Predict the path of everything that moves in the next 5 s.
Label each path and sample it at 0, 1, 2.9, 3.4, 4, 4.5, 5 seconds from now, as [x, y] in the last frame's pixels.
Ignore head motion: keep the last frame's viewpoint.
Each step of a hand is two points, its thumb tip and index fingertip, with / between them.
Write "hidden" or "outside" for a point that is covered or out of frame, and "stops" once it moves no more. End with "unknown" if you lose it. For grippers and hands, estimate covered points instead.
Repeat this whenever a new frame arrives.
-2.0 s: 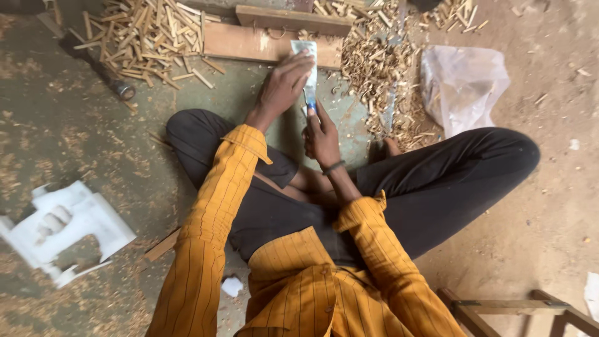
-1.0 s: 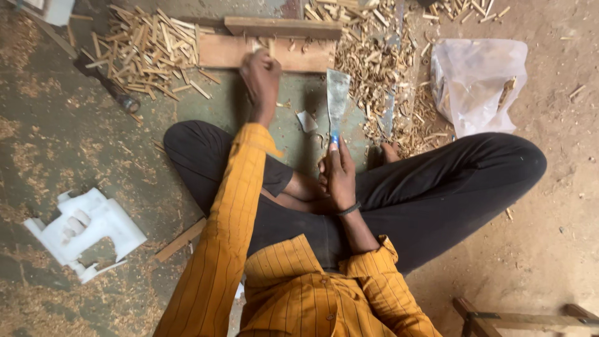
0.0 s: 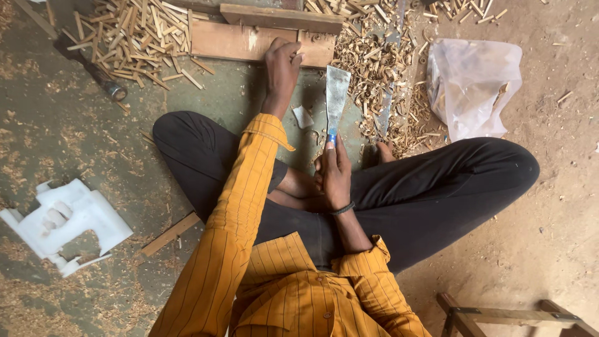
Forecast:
metal scraper with blue collar and wooden handle: [333, 122] [299, 111] [339, 130] [354, 128] [376, 127] [361, 118] [358, 118]
small wooden stick: [299, 40] [302, 46] hidden [320, 101] [323, 156] [299, 127] hidden
left hand: [304, 55]/[301, 41] [304, 103]/[305, 81] unknown
right hand: [331, 144]/[330, 129] [296, 128]/[307, 104] [336, 152]/[323, 141] [327, 150]/[336, 143] [342, 143]/[356, 136] [335, 146]/[342, 137] [338, 144]/[338, 135]

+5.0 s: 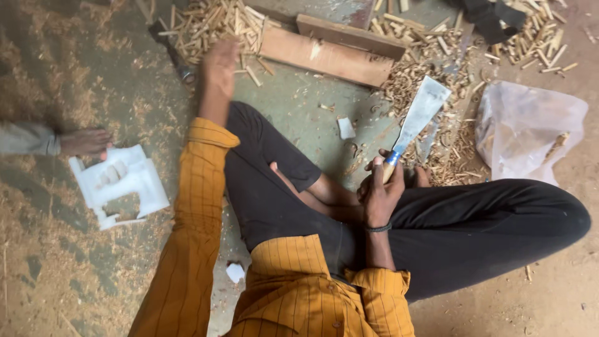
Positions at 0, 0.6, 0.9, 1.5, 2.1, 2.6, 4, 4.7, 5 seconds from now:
metal scraper with blue collar and wooden handle: [404, 139] [527, 165] [519, 158] [509, 150] [502, 147] [506, 145] [349, 137] [348, 120] [354, 105]
small wooden stick: hidden hidden hidden [439, 35] [333, 50] hidden [356, 60] [356, 60] hidden
left hand: [222, 38]/[233, 35] [381, 73]/[386, 60] [420, 32]/[435, 27] [427, 30]/[427, 34] [339, 51]/[338, 48] [344, 65]/[340, 64] [343, 94]/[346, 77] [362, 111]/[363, 92] [370, 91]/[374, 73]
right hand: [380, 159]/[381, 152] [491, 179]/[480, 187] [489, 176]/[476, 186] [481, 166]/[469, 177] [479, 160]/[466, 171] [483, 162]/[469, 169] [351, 162]/[367, 140] [345, 135]/[357, 118] [354, 122]/[363, 109]

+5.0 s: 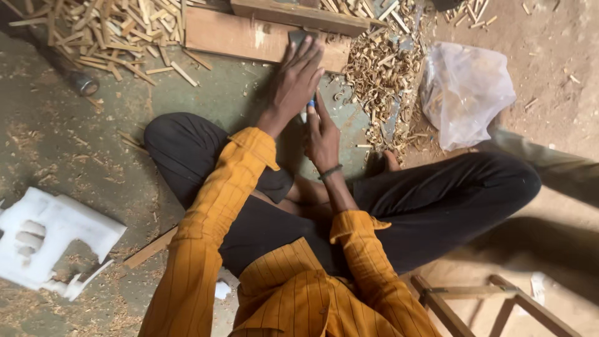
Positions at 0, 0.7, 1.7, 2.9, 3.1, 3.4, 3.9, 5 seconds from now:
metal scraper with blue collar and wooden handle: [308, 89] [365, 136] [358, 132] [358, 132] [360, 134] [366, 133] [380, 157] [410, 162]
small wooden stick: hidden hidden [295, 43] [280, 60] [279, 59] hidden hidden hidden
left hand: [322, 70]/[323, 49] [298, 50]/[298, 37] [296, 46]/[297, 41] [285, 47]/[284, 49] [285, 46]/[280, 48] [298, 57]/[297, 65] [302, 148]/[298, 142] unknown
right hand: [313, 110]/[317, 92] [359, 161]/[350, 148] [354, 156]/[345, 143] [353, 154]/[346, 144] [354, 155]/[348, 143] [359, 156]/[352, 149] [369, 176]/[364, 174] [389, 177]/[388, 169]

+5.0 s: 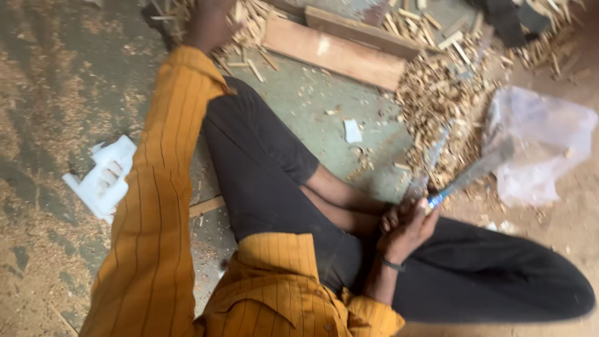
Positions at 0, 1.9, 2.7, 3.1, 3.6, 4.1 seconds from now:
metal scraper with blue collar and wooden handle: [449, 190] [492, 158] [504, 156] [512, 157] [466, 140] [379, 131]
small wooden stick: hidden hidden [339, 51] [358, 49] [369, 55] [368, 56]
right hand: [423, 200]/[424, 193] [488, 178]/[470, 166] [501, 165]/[484, 161] [506, 168]/[490, 164] [439, 166]/[462, 151] [367, 158]/[391, 136]

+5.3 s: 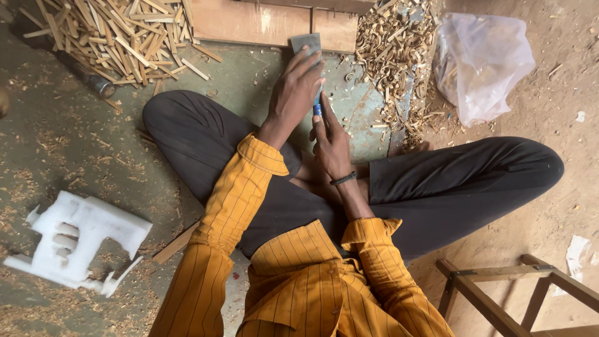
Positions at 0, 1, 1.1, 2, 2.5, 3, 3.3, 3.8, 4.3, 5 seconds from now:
metal scraper with blue collar and wooden handle: [314, 94] [319, 91] [319, 98] [321, 75] [391, 119] [382, 116] [378, 115] [373, 115] [302, 92] [300, 83]
small wooden stick: [311, 21] [311, 21] [311, 21] hidden hidden hidden [294, 22] [294, 17] [300, 19] [300, 19]
left hand: [322, 82]/[321, 65] [325, 75]/[329, 61] [324, 81]/[328, 67] [309, 51]/[316, 35] [305, 21]/[300, 15] [331, 25]/[331, 21] [296, 28]/[295, 19] [307, 20]/[299, 5] [311, 82]/[296, 53] [313, 63]/[304, 39]
right hand: [316, 118]/[324, 92] [322, 112]/[329, 91] [321, 117]/[328, 97] [325, 98]/[320, 95] [388, 139]/[370, 131] [380, 136]/[362, 129] [378, 135]/[359, 130] [366, 137]/[354, 130] [303, 116]/[314, 90] [305, 105]/[311, 87]

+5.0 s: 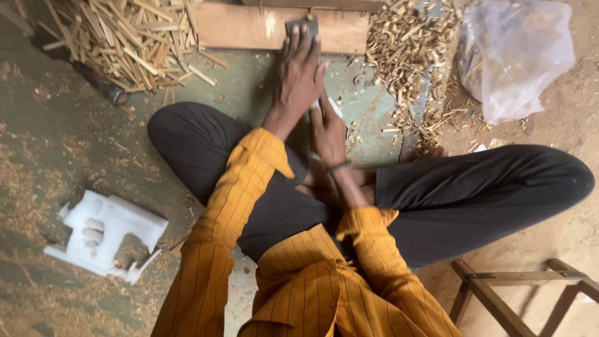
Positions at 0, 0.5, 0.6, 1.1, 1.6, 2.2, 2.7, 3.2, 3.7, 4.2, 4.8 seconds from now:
metal scraper with blue collar and wooden handle: [310, 82] [345, 104] [358, 119] [355, 117] [319, 90] [309, 74] [310, 76] [314, 66] [393, 116] [428, 110] [427, 122]
left hand: [325, 61]/[315, 35] [308, 38]/[309, 28] [311, 27]/[306, 19] [310, 10]/[307, 12] [300, 38]/[302, 22] [319, 51]/[315, 30] [319, 54]/[315, 33] [317, 45]/[318, 24] [313, 13]/[303, 7] outside unknown
right hand: [314, 107]/[321, 86] [347, 132]/[334, 123] [357, 147]/[347, 140] [355, 139]/[345, 134] [319, 114]/[331, 87] [311, 93]/[319, 70] [313, 97]/[320, 74] [318, 87]/[321, 66] [390, 143]/[378, 128] [421, 142]/[411, 125] [422, 150]/[408, 131]

